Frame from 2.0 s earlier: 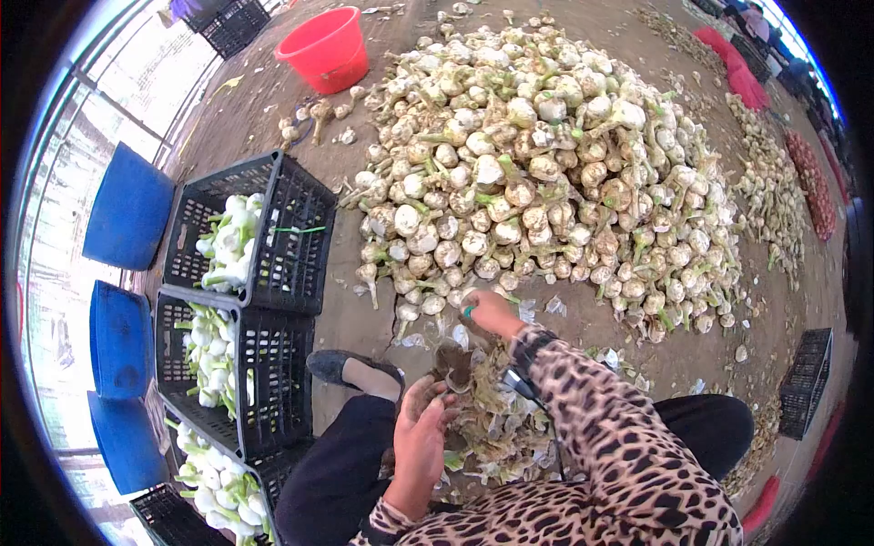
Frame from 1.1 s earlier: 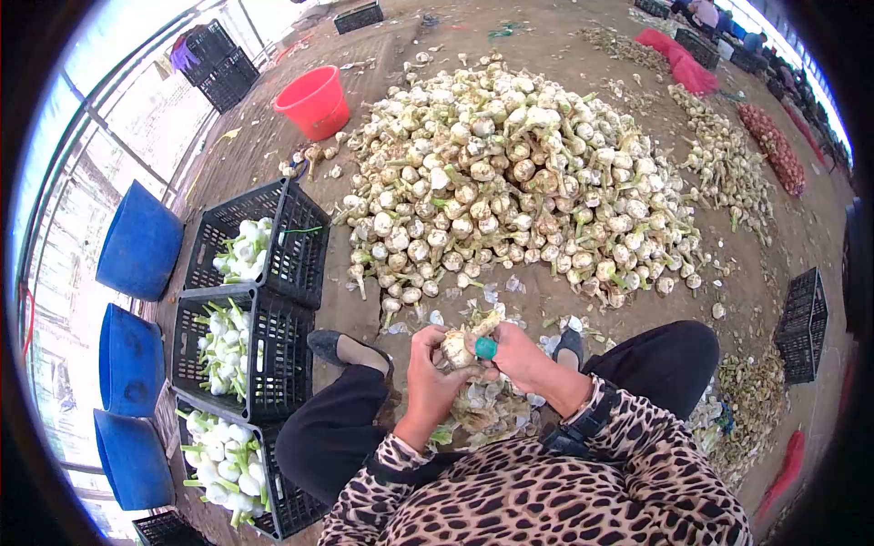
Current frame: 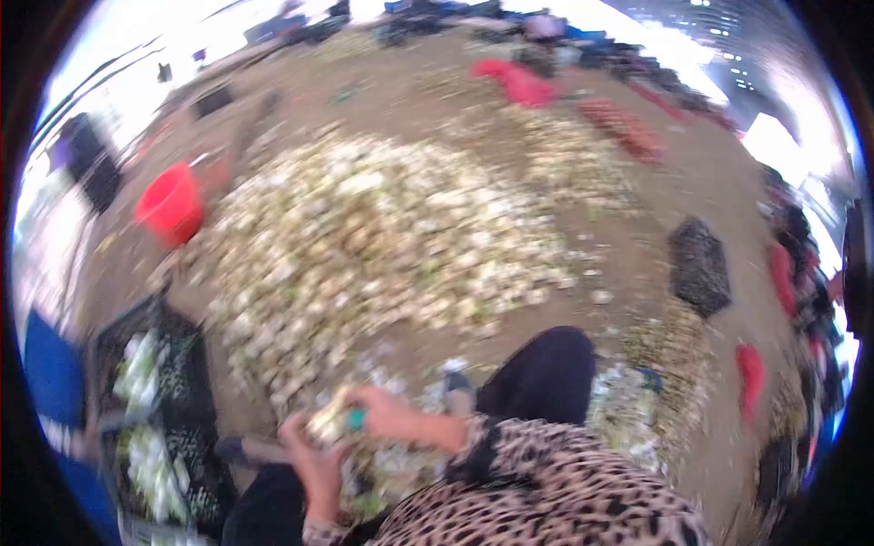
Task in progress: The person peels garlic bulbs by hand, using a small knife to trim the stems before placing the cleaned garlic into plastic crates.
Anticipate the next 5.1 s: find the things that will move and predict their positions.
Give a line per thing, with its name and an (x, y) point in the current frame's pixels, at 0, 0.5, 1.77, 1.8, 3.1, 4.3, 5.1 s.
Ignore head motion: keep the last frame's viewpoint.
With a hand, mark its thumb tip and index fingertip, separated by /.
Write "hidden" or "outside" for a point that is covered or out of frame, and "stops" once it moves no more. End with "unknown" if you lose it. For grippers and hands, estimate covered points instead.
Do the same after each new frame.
small knife: hidden hidden hidden hidden (337, 423) (335, 427) (364, 401)
left hand: (353, 441)/(306, 415) (349, 432)/(310, 416) (322, 423)/(309, 411) (323, 422)/(308, 409) (317, 433)/(303, 409) (309, 432)/(313, 412) (336, 443)/(320, 418)
right hand: (343, 420)/(339, 407) (362, 421)/(357, 413) (342, 409)/(340, 390) (343, 409)/(340, 391) (345, 418)/(331, 405) (345, 426)/(327, 413) (375, 405)/(361, 390)

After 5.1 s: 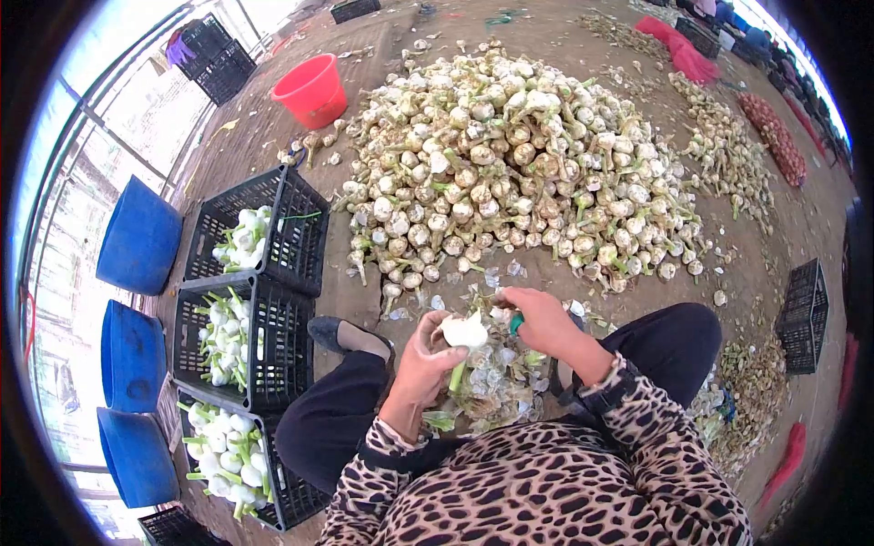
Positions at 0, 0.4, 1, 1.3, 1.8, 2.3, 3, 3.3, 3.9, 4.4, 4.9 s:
small knife: (504, 311) (502, 294) (473, 336) (480, 342) (487, 347) (484, 336) (477, 314) (483, 336) (496, 331) (505, 340) (519, 337)
garlic bulb: (464, 330) (481, 348) (445, 334) (412, 328) hidden hidden hidden hidden hidden hidden hidden
garlic bulb: hidden hidden hidden hidden hidden hidden (457, 324) (465, 344) (465, 337) (481, 349) (488, 347)
left hand: (469, 348)/(456, 317) (482, 367)/(464, 318) (442, 337)/(453, 314) (391, 319)/(409, 318) (331, 317)/(343, 312) (430, 313)/(430, 308) (470, 340)/(449, 307) (478, 366)/(454, 324) (481, 361)/(453, 322) (492, 364)/(468, 337) (461, 347)/(484, 336)
right hand: (514, 319)/(505, 299) (513, 295)/(503, 283) (472, 339)/(468, 321) (488, 344)/(477, 337) (489, 349)/(484, 344) (481, 189)/(496, 187) (468, 311)/(471, 318) (474, 329)/(476, 332) (483, 330)/(480, 327) (497, 332)/(492, 329) (516, 332)/(523, 322)

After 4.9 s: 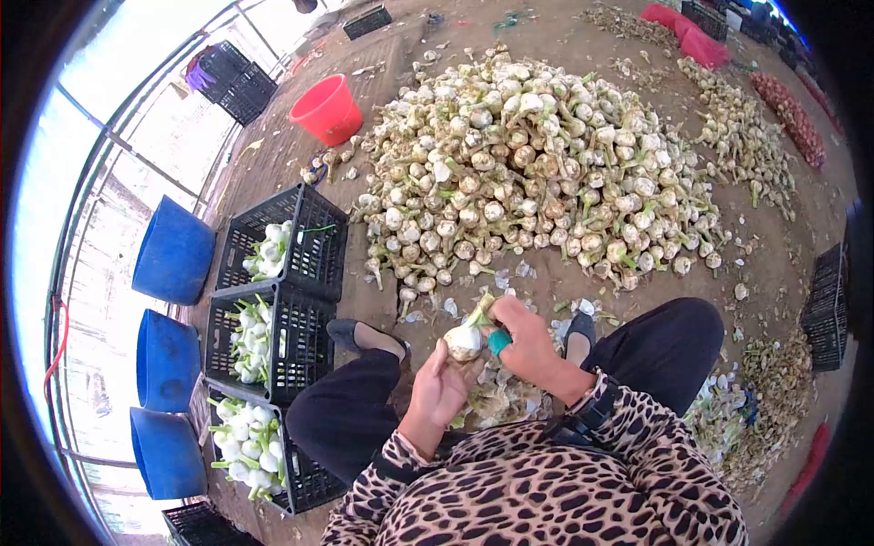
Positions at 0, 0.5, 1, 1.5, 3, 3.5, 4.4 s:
small knife: (490, 332) (511, 328) (478, 348) (480, 342) (488, 335) (493, 357) hidden
garlic bulb: (463, 341) (481, 352) (446, 343) (453, 341) (428, 339) hidden hidden
left hand: (439, 341)/(463, 331) (469, 356)/(481, 338) (436, 351)/(445, 331) (445, 349)/(452, 330) (424, 345)/(429, 330) (273, 322)/(286, 310) (403, 310)/(405, 303)
right hand: (487, 326)/(494, 318) (502, 331)/(505, 325) (481, 352)/(473, 331) (481, 344)/(479, 334) (492, 337)/(481, 327) (496, 357)/(489, 352) (451, 242)/(445, 229)

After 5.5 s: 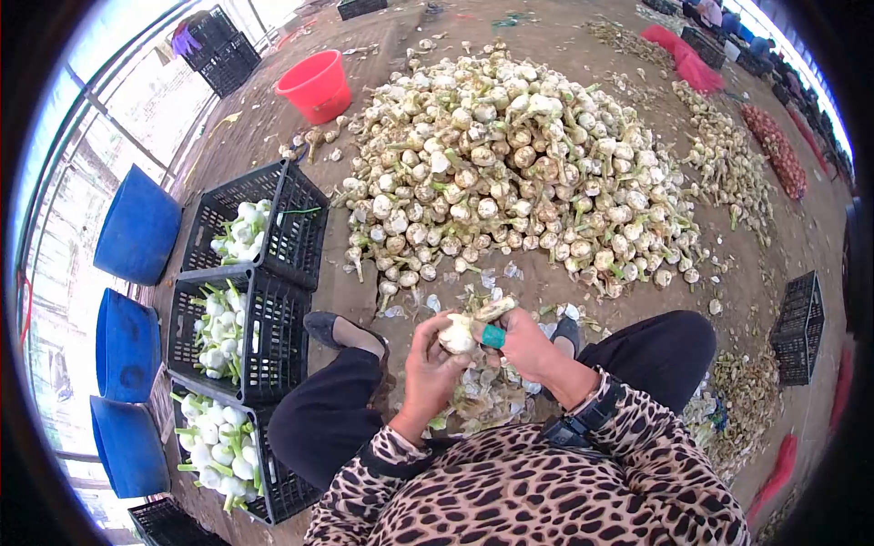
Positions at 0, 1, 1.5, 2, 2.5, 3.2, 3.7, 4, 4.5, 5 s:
small knife: (481, 332) (514, 297) (474, 338) (491, 331) (468, 339) (472, 334) (474, 336) (500, 315) (484, 335) (485, 325)
garlic bulb: (457, 334) (452, 337) (446, 323) (447, 333) (441, 333) (442, 332) (448, 338) (471, 348) (453, 322) (466, 312)
left hand: (471, 358)/(448, 320) (435, 338)/(452, 315) (440, 330)/(446, 308) (424, 332)/(442, 312) (430, 332)/(438, 314) (433, 329)/(441, 319) (448, 338)/(449, 323) (466, 355)/(466, 328) (438, 335)/(454, 317) (455, 337)/(473, 343)
right hand: (472, 326)/(467, 329) (506, 295)/(500, 283) (464, 344)/(457, 314) (492, 326)/(492, 306) (482, 344)/(470, 329) (480, 336)/(474, 324) (485, 338)/(479, 325) (511, 314)/(506, 302) (489, 335)/(473, 313) (488, 323)/(485, 315)

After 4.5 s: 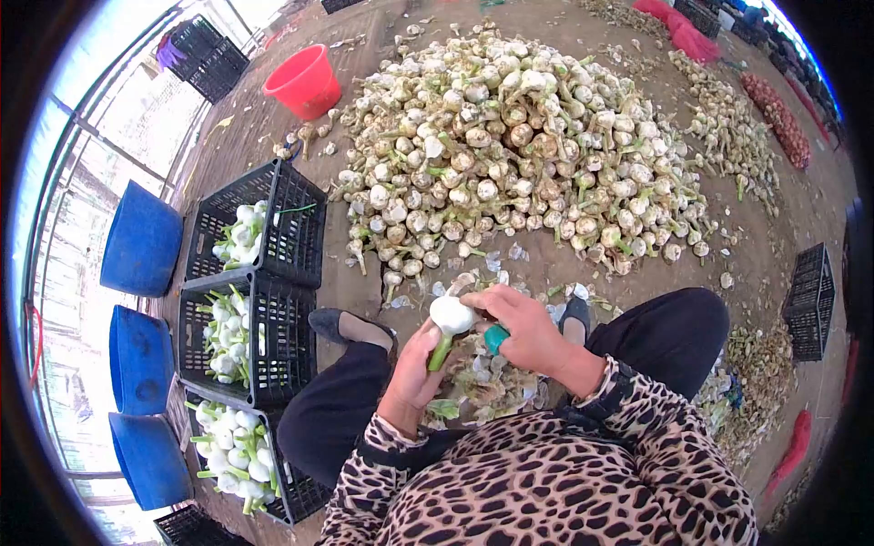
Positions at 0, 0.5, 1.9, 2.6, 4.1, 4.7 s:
small knife: (485, 326) (487, 315) (468, 352) (466, 345) (464, 314) (472, 333)
garlic bulb: (452, 314) (466, 302) (418, 322) hidden hidden hidden
left hand: (438, 328)/(454, 308) (455, 329)/(475, 333) (368, 318)/(390, 300) (252, 338)/(272, 317) (465, 345)/(437, 313) (468, 360)/(437, 319)
right hand: (491, 325)/(471, 304) (489, 312)/(486, 304) (474, 353)/(460, 339) (469, 350)/(462, 344) (458, 309)/(457, 316) (462, 329)/(461, 325)

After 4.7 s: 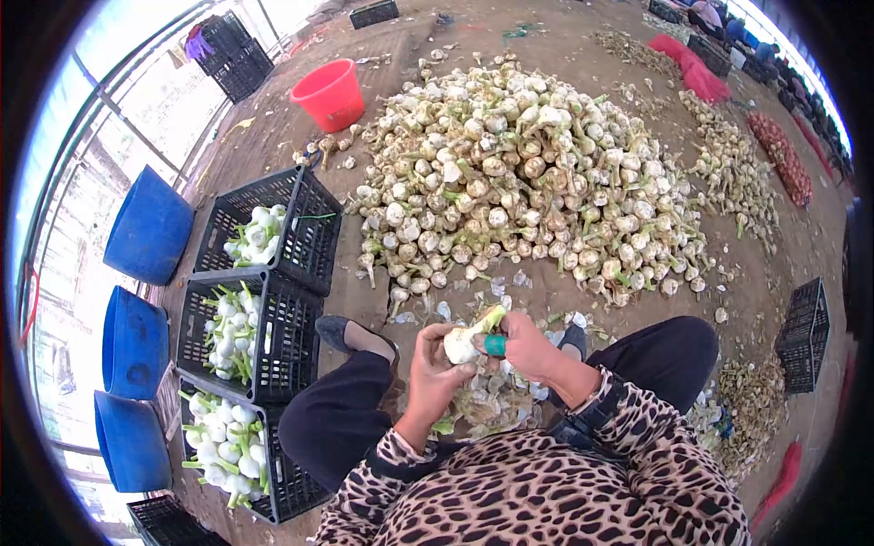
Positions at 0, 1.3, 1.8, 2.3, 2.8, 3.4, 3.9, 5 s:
small knife: (482, 343) (504, 348) (476, 344) (496, 344) (475, 344) hidden hidden (459, 333)
garlic bulb: (462, 344) (453, 337) (451, 340) (455, 343) (454, 346) (429, 339) hidden hidden
left hand: (477, 366)/(451, 328) (441, 344)/(445, 321) (446, 346)/(447, 323) (445, 345)/(452, 328) (457, 352)/(456, 329) (440, 359)/(431, 328) (320, 318)/(327, 311) (439, 320)/(439, 307)
right hand: (474, 339)/(472, 335) (508, 351)/(501, 325) (489, 348)/(477, 328) (504, 347)/(496, 332) (481, 337)/(480, 327) (497, 348)/(488, 333) (487, 370)/(478, 367) (455, 329)/(454, 296)

